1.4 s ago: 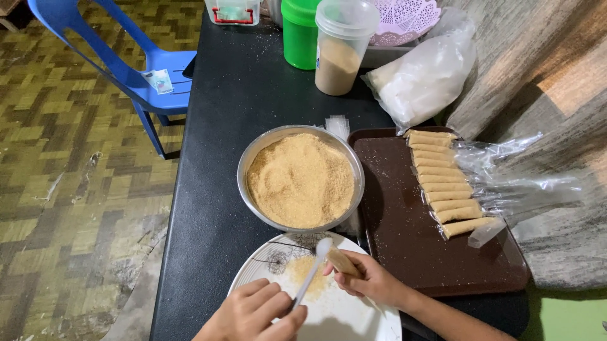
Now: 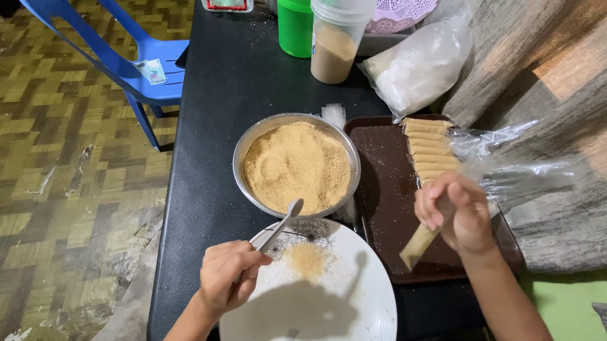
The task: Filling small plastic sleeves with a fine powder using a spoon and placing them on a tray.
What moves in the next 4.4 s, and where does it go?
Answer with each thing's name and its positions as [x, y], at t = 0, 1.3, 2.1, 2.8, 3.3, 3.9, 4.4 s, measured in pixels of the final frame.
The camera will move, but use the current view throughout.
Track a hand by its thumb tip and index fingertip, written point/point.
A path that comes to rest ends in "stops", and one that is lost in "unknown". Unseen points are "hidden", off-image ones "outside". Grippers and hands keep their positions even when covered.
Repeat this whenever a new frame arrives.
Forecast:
grey measuring spoon: [277, 232] [287, 229] stops
clear plastic sleeve for powder: [419, 244] [467, 239] [466, 239] [470, 224] [462, 221] stops
left hand: [246, 261]/[266, 263] [266, 253]/[277, 256] [267, 250]/[280, 255] [272, 249]/[282, 254] [273, 250]/[282, 255] [271, 250]/[282, 253] [267, 251]/[281, 255]
right hand: [453, 190]/[433, 202] [511, 244]/[506, 228] [562, 209]/[594, 206] [480, 235]/[472, 218] [464, 232]/[453, 220] [430, 211]/[437, 174] [427, 199]/[428, 174]

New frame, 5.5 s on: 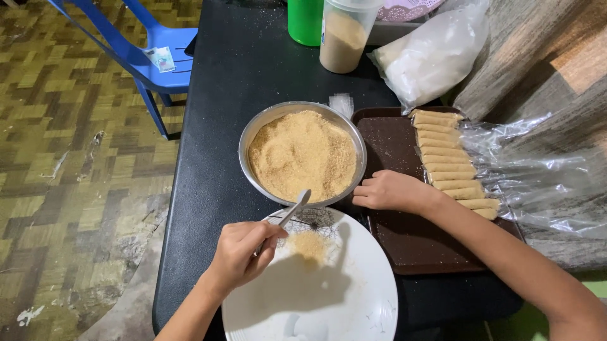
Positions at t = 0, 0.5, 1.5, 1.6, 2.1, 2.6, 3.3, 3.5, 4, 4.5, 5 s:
grey measuring spoon: [285, 219] [285, 219] [301, 267] [301, 266] [304, 267] [301, 259] [304, 263] [294, 253] [235, 169] [203, 155] [201, 187]
clear plastic sleeve for powder: hidden [378, 219] [356, 268] [356, 267] [358, 274] [360, 281] [362, 280] [361, 266] [359, 250] [317, 233] [313, 246]
left hand: [272, 234]/[282, 237] [271, 235]/[281, 238] [297, 231]/[313, 235] [297, 233]/[307, 239] [312, 242]/[323, 251] [303, 241]/[308, 252] [305, 248]/[315, 248] [289, 237]/[303, 237] [227, 186]/[234, 171] [202, 161]/[199, 158] [187, 192]/[196, 185]
right hand: [368, 186]/[367, 202] [384, 211]/[378, 206] [333, 238]/[313, 253] [330, 241]/[310, 254] [335, 245]/[315, 254] [330, 270]/[315, 263] [331, 271]/[313, 262] [339, 258]/[320, 254] [339, 228]/[322, 229] [296, 213]/[276, 231] [296, 230]/[284, 248]

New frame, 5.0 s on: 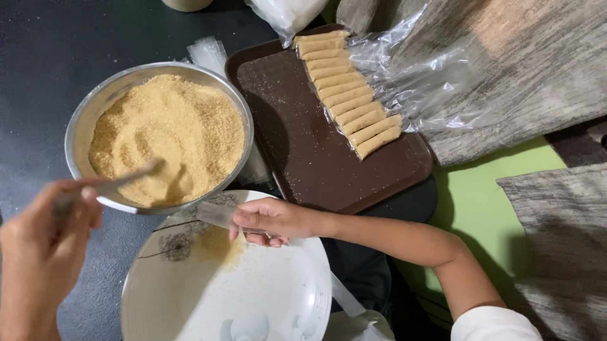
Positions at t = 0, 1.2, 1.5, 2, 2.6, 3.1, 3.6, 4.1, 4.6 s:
grey measuring spoon: [111, 185] [199, 166] [204, 171] [193, 169] [211, 212] [228, 227] [236, 233] [243, 241] [251, 241]
clear plastic sleeve for powder: [266, 233] [317, 230] [315, 226] [314, 226] [312, 225] stops
left hand: [89, 195]/[103, 183] [193, 164]/[199, 158] [182, 166]/[205, 166] [162, 161]/[182, 166] [189, 218]/[206, 221] [217, 239]/[220, 244] [228, 250]/[237, 253] [237, 266]/[242, 261] [251, 284]/[248, 269]
right hand: [240, 219]/[233, 239] [308, 210]/[296, 232] [307, 208]/[298, 233] [310, 207]/[298, 235] [309, 208]/[298, 233] [308, 214]/[297, 234] stops

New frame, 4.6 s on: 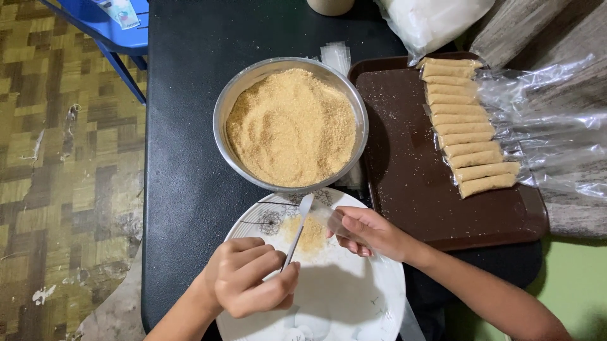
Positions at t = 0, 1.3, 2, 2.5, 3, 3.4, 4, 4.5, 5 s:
grey measuring spoon: [294, 242] [269, 209] [256, 175] [250, 175] [246, 175] [251, 189] [269, 221] [277, 229] [278, 233]
left hand: [294, 285]/[289, 269] [264, 229]/[252, 244] [246, 176]/[258, 177] [237, 169]/[249, 173] [226, 172]/[237, 180] [227, 186]/[236, 194] [252, 233]/[255, 243] [267, 254]/[268, 258] [261, 257]/[268, 263]
right hand: [345, 220]/[330, 237] [352, 229]/[337, 240] [350, 218]/[322, 223] [349, 221]/[325, 233] [347, 218]/[332, 235] [345, 219]/[331, 234] [345, 225]/[325, 231] [346, 224]/[323, 227] [345, 224]/[323, 226]

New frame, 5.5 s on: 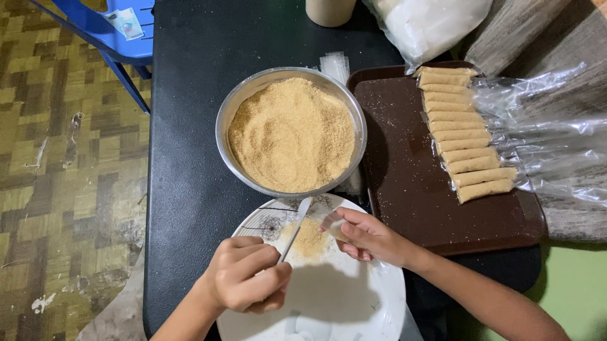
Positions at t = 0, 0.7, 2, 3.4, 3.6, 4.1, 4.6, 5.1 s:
grey measuring spoon: [288, 245] [295, 248] [280, 237] [253, 180] [248, 180] [252, 195] [265, 218] [275, 227]
left hand: [278, 274]/[280, 271] [291, 284]/[287, 279] [300, 234]/[300, 231] [236, 177]/[255, 170] [229, 176]/[247, 172] [225, 188]/[247, 195] [243, 226]/[262, 228] [257, 241]/[273, 240]
right hand: [345, 228]/[321, 230] [345, 229]/[322, 225] [343, 243]/[316, 239] [345, 232]/[324, 243] [346, 231]/[324, 239] [347, 223]/[325, 234] [346, 229]/[323, 234] [347, 229]/[323, 233]

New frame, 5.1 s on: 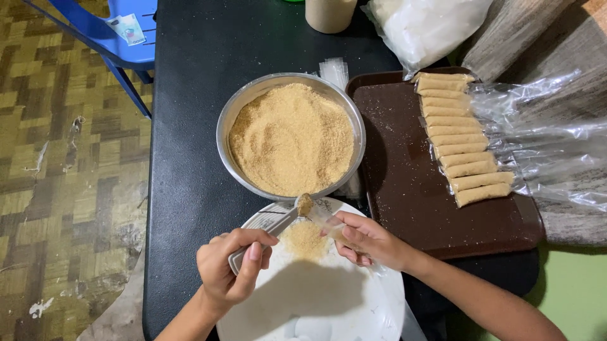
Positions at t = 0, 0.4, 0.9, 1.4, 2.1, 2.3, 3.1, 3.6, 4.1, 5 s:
grey measuring spoon: [274, 229] [281, 237] [287, 246] [296, 245] [276, 228] [272, 229] [249, 178] [256, 187] [250, 189] [273, 226]
left hand: [256, 244]/[272, 243] [268, 260]/[283, 255] [276, 274]/[291, 262] [291, 298]/[293, 268] [255, 235]/[275, 237] [245, 235]/[266, 240] [244, 189]/[251, 178] [238, 183]/[258, 182] [227, 186]/[243, 188] [252, 239]/[266, 244]
right hand: [345, 232]/[322, 236] [346, 232]/[323, 235] [346, 230]/[322, 233] [345, 230]/[323, 228] [352, 232]/[336, 235] [351, 234]/[330, 233] [339, 253]/[331, 245] [335, 251]/[327, 246] stops

